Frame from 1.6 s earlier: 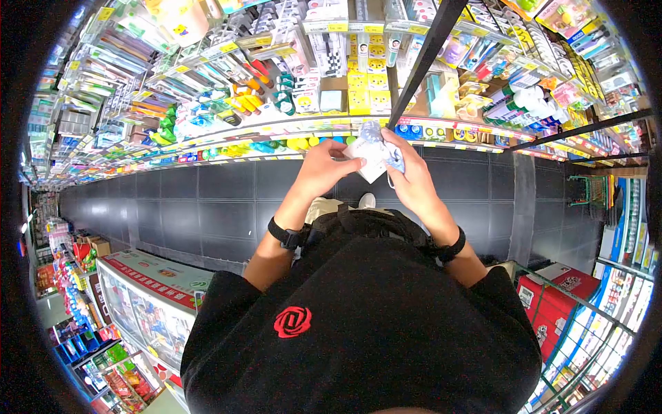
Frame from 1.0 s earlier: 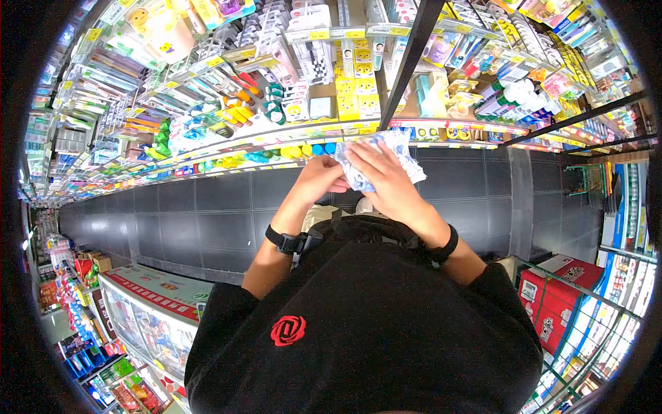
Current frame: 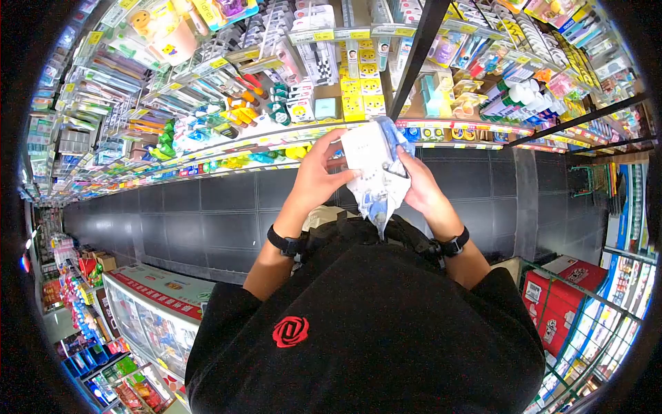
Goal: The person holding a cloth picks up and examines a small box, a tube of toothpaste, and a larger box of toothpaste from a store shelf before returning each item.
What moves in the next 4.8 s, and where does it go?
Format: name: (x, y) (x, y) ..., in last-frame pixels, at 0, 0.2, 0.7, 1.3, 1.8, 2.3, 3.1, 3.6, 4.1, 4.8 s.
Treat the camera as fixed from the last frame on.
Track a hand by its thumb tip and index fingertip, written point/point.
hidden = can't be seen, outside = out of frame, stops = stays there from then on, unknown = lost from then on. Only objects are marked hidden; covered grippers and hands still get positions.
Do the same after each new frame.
blue and white patterned cloth: (383, 186) (386, 192) (389, 183) (400, 161) (399, 157) (393, 161) (354, 175) (377, 182) (384, 191) (387, 194)
small white box: (365, 148) (372, 161) (380, 151) (364, 149) (363, 175) (365, 187) (358, 213) (353, 210) (344, 161) (362, 161)
left hand: (356, 175)/(346, 132) (358, 184)/(353, 138) (361, 167)/(356, 130) (363, 169)/(355, 141) (362, 188)/(352, 168) (355, 199)/(355, 171) (355, 211)/(344, 187) (351, 210)/(347, 184) (334, 159)/(332, 162) (351, 168)/(345, 156)
right hand: (400, 148)/(379, 149) (405, 144)/(385, 144) (405, 148)/(388, 137) (404, 152)/(401, 133) (397, 153)/(385, 138) (395, 148)/(377, 144) (359, 187)/(358, 168) (366, 175)/(355, 171) (380, 164)/(373, 153) (386, 163)/(375, 154)

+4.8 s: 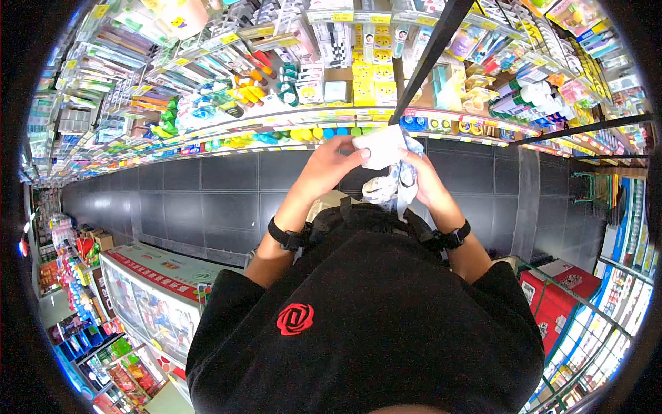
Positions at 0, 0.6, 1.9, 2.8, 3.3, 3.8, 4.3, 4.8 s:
blue and white patterned cloth: (398, 182) (394, 150) (393, 182) (414, 192) (413, 192) (409, 160) (394, 162) (415, 161)
small white box: (380, 147) (370, 152) (380, 154) (339, 86) (339, 85) (334, 87) stops
left hand: (364, 153)/(358, 141) (360, 142)/(362, 147) (364, 160)/(368, 123) (326, 89)/(338, 71) (326, 87)/(340, 70) (387, 164)/(388, 143) (381, 155)/(379, 146) (363, 141)/(360, 123)
right hand: (400, 151)/(389, 141) (387, 169)/(393, 139) (394, 130)/(374, 134) (416, 165)/(406, 170) (414, 168)/(406, 171) (427, 137)/(411, 134) (411, 149)/(397, 146) (419, 165)/(420, 158)

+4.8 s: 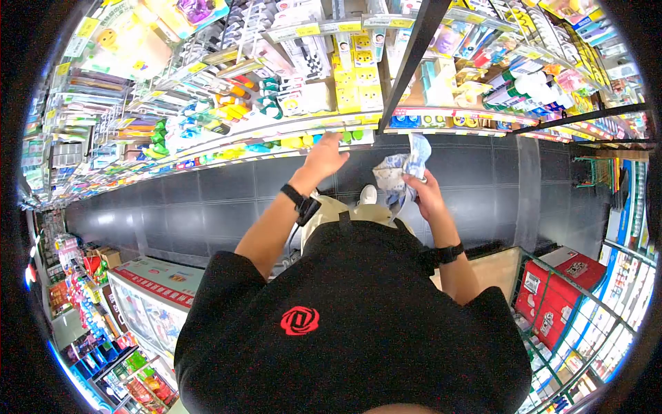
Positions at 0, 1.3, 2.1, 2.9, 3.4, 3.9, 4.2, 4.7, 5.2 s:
blue and white patterned cloth: (401, 173) (418, 192) (418, 179) (357, 165) (380, 161) (360, 168) (363, 169) (403, 166) (393, 188)
small yellow cartoon box: (348, 98) (347, 94) (355, 102) (365, 188) (353, 158) (348, 159) (345, 155) (366, 155) (377, 165)
left hand: (347, 155)/(342, 136) (352, 105)/(355, 89) (353, 116)/(351, 93) (356, 185)/(348, 158) (347, 167)/(331, 146) (341, 164)/(337, 158) (346, 167)/(334, 152) (348, 162)/(343, 147) (359, 194)/(356, 150)
right hand: (406, 177)/(407, 168) (424, 198)/(426, 192) (422, 186)/(425, 176) (385, 170)/(374, 153) (389, 178)/(387, 157) (374, 201)/(354, 192) (382, 184)/(365, 172) (416, 153)/(411, 142) (403, 162)/(393, 141)

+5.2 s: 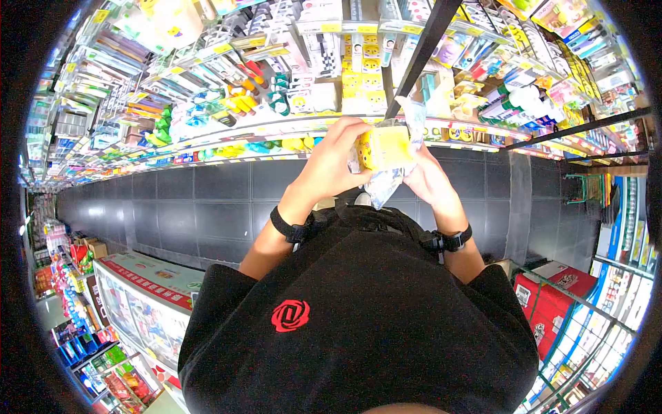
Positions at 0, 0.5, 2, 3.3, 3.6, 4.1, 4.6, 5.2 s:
blue and white patterned cloth: (398, 171) (428, 122) (387, 147) (378, 153) (393, 151) (398, 140) (393, 174) (405, 192)
small yellow cartoon box: (386, 148) (391, 136) (372, 152) (374, 182) (372, 177) (364, 147) (360, 133) (380, 176)
left hand: (369, 171)/(370, 127) (378, 164)/(368, 129) (365, 175)/(360, 136) (357, 198)/(369, 161) (352, 196)/(362, 158) (353, 164)/(343, 139) (343, 148)/(336, 130) (350, 175)/(353, 134)
right hand: (410, 146)/(400, 130) (409, 146)/(409, 121) (400, 162)/(402, 131) (380, 160)/(380, 160) (391, 155)/(381, 156) (398, 152)/(388, 144) (404, 144)/(392, 141) (403, 168)/(384, 160)

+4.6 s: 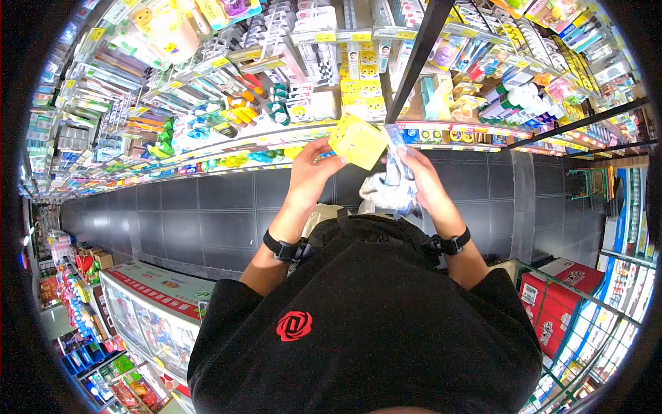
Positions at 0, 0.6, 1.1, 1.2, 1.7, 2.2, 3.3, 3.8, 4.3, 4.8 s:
blue and white patterned cloth: (393, 181) (405, 198) (408, 197) (409, 199) (419, 207) (424, 224) (424, 230) (413, 205) (323, 191) (228, 223)
small yellow cartoon box: (358, 142) (380, 184) (385, 204) (384, 203) (363, 129) (359, 103) (357, 105) stops
left hand: (342, 158)/(334, 140) (349, 185)/(351, 144) (362, 216)/(379, 182) (362, 213)/(379, 181) (355, 144)/(357, 119) (357, 114)/(357, 99) (355, 115)/(356, 100) (364, 144)/(366, 135) (320, 215)/(313, 193) (240, 239)/(237, 218)
right hand: (402, 151)/(391, 148) (403, 175)/(384, 168) (403, 194)/(377, 185) (403, 191)/(377, 186) (429, 182)/(415, 182) (438, 201)/(424, 198) (439, 213)/(426, 210) (425, 185)/(413, 187) (313, 174)/(312, 181) (208, 208)/(210, 210)

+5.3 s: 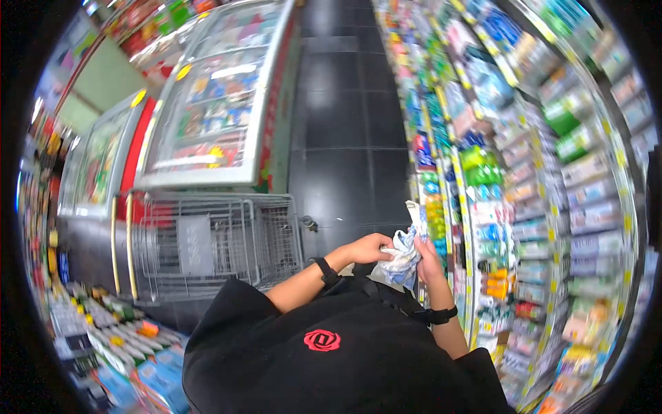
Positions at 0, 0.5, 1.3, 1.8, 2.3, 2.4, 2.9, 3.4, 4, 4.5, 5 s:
blue and white patterned cloth: (402, 254) (402, 167) (402, 84) (412, 69) (407, 55) (406, 53) (407, 54) (406, 44) (417, 32) (428, 40) (428, 42)
left hand: (392, 259)/(394, 253) (389, 166)/(386, 166) (328, 150)/(326, 154) (329, 43)/(329, 45) (319, 51)/(317, 53) (324, 45)/(321, 47) (376, 21)/(375, 23) (347, 29)/(345, 29) (370, 19)/(369, 21) (369, 17)/(368, 20) (361, 16)/(360, 18)
right hand: (416, 239)/(413, 228) (404, 161)/(400, 151) (401, 77)/(402, 78) (408, 69)/(416, 69) (406, 54)/(415, 54) (407, 50)/(415, 52) (404, 51)/(412, 58) (403, 42)/(411, 47) (411, 31)/(422, 33) (425, 39)/(434, 42) (427, 41)/(434, 45)

